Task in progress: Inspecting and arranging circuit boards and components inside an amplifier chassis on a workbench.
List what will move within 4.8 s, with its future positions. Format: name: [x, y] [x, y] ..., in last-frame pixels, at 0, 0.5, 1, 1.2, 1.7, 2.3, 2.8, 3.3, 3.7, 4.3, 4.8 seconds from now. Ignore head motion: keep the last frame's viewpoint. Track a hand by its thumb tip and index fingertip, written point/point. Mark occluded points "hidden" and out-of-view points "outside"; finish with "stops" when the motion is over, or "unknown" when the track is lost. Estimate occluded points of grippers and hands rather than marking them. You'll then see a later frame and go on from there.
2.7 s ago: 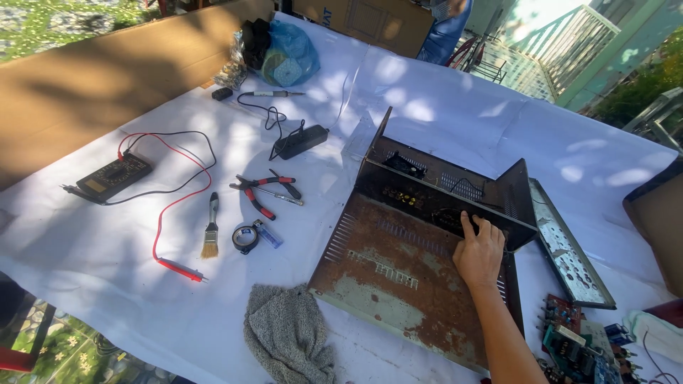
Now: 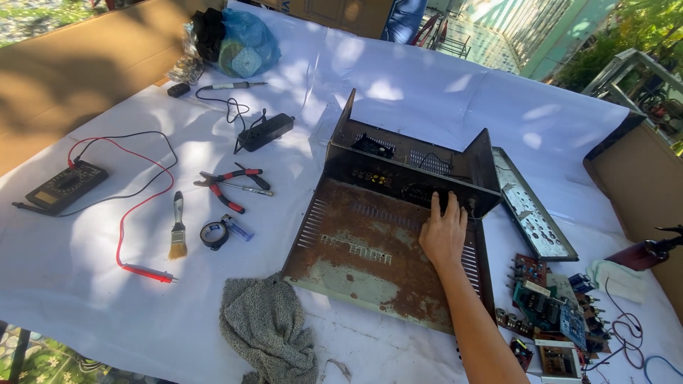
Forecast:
brown circuit board with metal heatsink: [557, 359] [557, 359] [557, 359] [557, 359] [561, 361] [561, 365] [558, 366] [575, 342] [541, 246] [448, 192] [434, 206]
narrow green circuit board strip: [514, 323] [514, 323] [514, 323] [514, 323] [514, 323] [514, 323] [514, 323] [514, 323] [465, 269] [402, 198] [406, 220]
right hand: [432, 219]/[435, 193] [429, 222]/[433, 195] [425, 228]/[437, 200] [466, 255]/[475, 232] [568, 367]/[579, 364] [571, 374]/outside [575, 375]/outside [597, 349]/[597, 366] [543, 264]/[578, 248] [449, 211]/[464, 180] [442, 226]/[454, 188]

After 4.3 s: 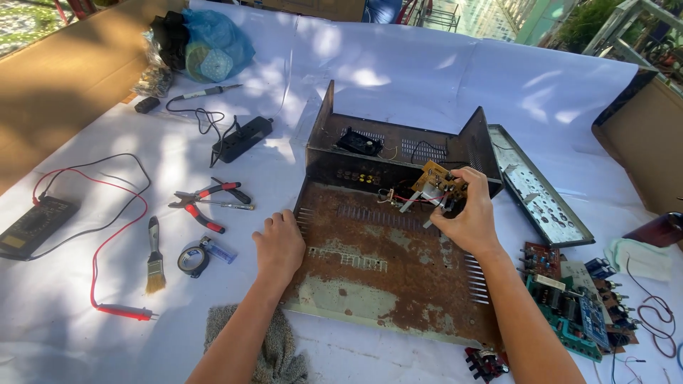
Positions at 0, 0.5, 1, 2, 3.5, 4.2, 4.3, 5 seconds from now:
brown circuit board with metal heatsink: [438, 189] [421, 209] [440, 226] [458, 249] [433, 296] [446, 285] [450, 282] [453, 280]
narrow green circuit board strip: [391, 197] [396, 222] [409, 252] [401, 305] [402, 321] [400, 303] [401, 300] [405, 297]
left hand: [290, 226]/[287, 227] [371, 233]/[355, 203] [408, 257]/[393, 242] [407, 314]/[395, 309] [397, 279]/[396, 288] [401, 314]/[381, 305] [402, 314]/[382, 305] [414, 306]/[386, 305]
right hand: [443, 208]/[456, 173] [436, 227]/[444, 185] [447, 251]/[473, 212] [456, 279]/[464, 256] [413, 334]/[409, 317] [421, 319]/[421, 310] [421, 317]/[423, 308] [421, 314]/[425, 304]

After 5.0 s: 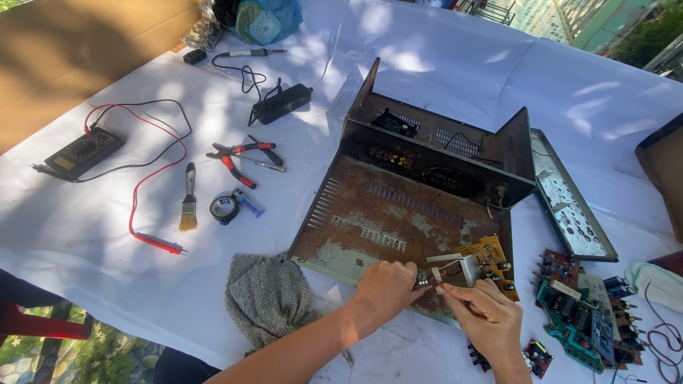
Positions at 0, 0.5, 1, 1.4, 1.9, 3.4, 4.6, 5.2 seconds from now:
brown circuit board with metal heatsink: [480, 267] [491, 269] [483, 279] [482, 289] [484, 302] [466, 282] [469, 258] [474, 260]
narrow green circuit board strip: [424, 278] [421, 276] [426, 273] [407, 264] [383, 249] [315, 283] stops
left hand: [430, 289]/[403, 284] [427, 290]/[400, 285] [429, 285]/[400, 280] [410, 277]/[385, 275] [386, 274]/[359, 262] [417, 274]/[395, 269] [454, 300]/[418, 296] [400, 264]/[375, 270]
right hand: [440, 295]/[445, 286] [436, 292]/[438, 274] [436, 288]/[439, 272] [435, 298]/[441, 274] [483, 295]/[499, 270] [477, 260]/[482, 264] [500, 230]/[495, 268] [525, 227]/[514, 273]

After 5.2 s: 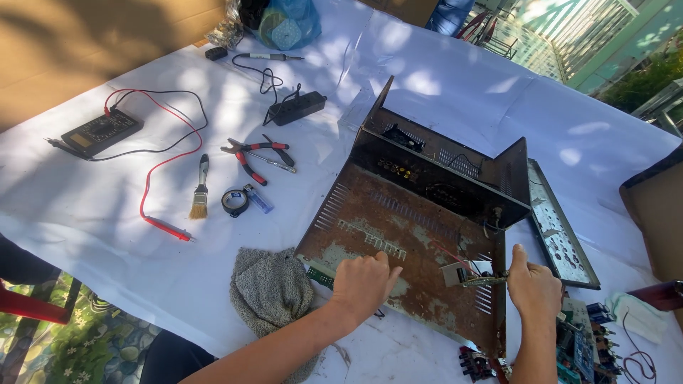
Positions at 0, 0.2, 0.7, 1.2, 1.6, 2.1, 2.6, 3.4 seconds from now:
brown circuit board with metal heatsink: [470, 274] [469, 277] [474, 271] [470, 256] [471, 225] [473, 220] [469, 220] [467, 206]
left hand: [402, 272]/[376, 276] [433, 283]/[408, 260] [469, 288]/[444, 271] [466, 277]/[443, 247] [460, 230]/[443, 214] [460, 216]/[450, 203] [455, 232]/[451, 223] [459, 193]/[440, 181]
right hand: [519, 247]/[507, 289] [516, 241]/[486, 270] [499, 256]/[483, 258] [490, 272]/[490, 257] [483, 241]/[485, 227] [485, 232]/[484, 218] [476, 205]/[453, 194] [483, 212]/[484, 200]

